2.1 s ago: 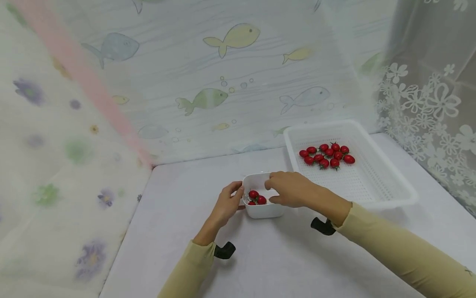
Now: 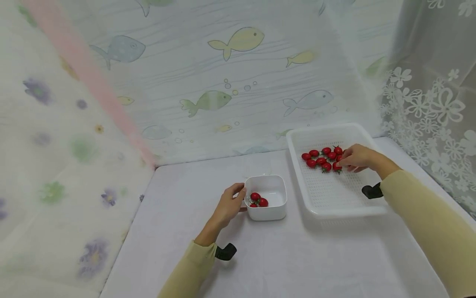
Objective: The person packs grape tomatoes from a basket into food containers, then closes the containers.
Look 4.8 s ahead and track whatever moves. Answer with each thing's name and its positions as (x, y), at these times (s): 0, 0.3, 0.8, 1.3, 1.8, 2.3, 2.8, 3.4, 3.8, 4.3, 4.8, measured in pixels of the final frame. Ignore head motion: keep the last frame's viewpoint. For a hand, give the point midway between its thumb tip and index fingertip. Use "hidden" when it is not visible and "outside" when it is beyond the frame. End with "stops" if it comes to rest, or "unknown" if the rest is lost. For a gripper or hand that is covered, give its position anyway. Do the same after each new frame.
red grape tomato: (337, 166) (337, 166) (337, 166) (336, 166) (336, 166) (337, 165) (338, 163) (336, 161) (331, 163) (324, 165) (305, 169)
right hand: (337, 163) (336, 164) (335, 166) (335, 165) (334, 166) (335, 165) (334, 163) (330, 162) (325, 163) (316, 165) (304, 173)

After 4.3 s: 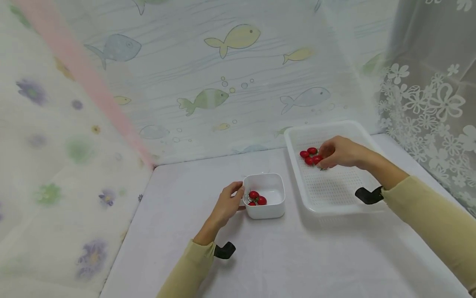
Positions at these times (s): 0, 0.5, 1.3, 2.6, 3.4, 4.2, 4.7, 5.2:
red grape tomato: (322, 163) (304, 167) (277, 181) (260, 193) stops
right hand: (314, 163) (302, 172) (276, 184) (258, 189) (263, 190) (298, 175) (321, 160) (324, 163)

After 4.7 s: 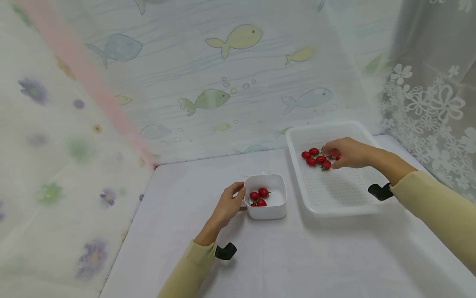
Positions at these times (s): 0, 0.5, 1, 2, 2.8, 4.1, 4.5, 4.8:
red grape tomato: (326, 165) (326, 165) (327, 165) (328, 171) (326, 167) (319, 165) (317, 166) (314, 168)
right hand: (324, 162) (326, 164) (327, 167) (325, 172) (323, 170) (315, 167) (315, 169) (312, 172)

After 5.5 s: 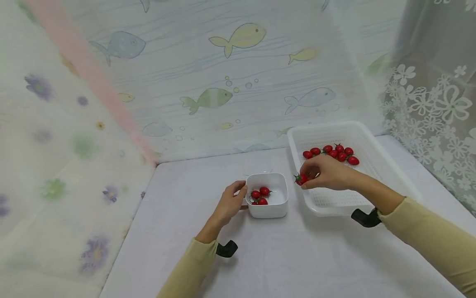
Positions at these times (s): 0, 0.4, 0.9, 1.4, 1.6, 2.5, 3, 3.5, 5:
red grape tomato: (302, 179) (292, 184) (279, 188) (264, 192) (261, 193) (255, 194) stops
right hand: (299, 184) (289, 189) (276, 193) (260, 195) (257, 195) (255, 195) (265, 193) (286, 186) unknown

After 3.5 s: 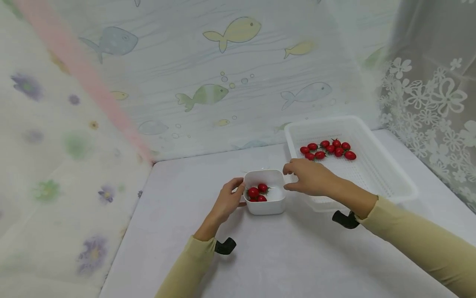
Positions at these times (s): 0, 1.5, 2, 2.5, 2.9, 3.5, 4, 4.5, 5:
red grape tomato: (350, 155) hidden hidden (341, 161) (342, 162) (339, 158) (333, 156) (326, 155) (320, 155)

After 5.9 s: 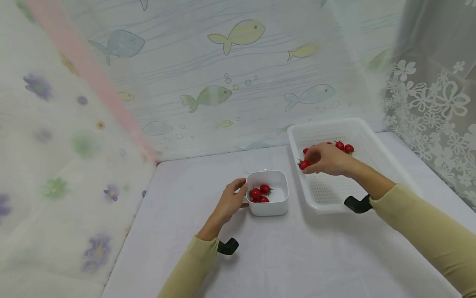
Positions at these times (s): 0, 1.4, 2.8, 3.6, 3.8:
red grape tomato: (303, 165) (270, 187) (272, 196) stops
right hand: (301, 170) (266, 192) (270, 193) (293, 178) (302, 172)

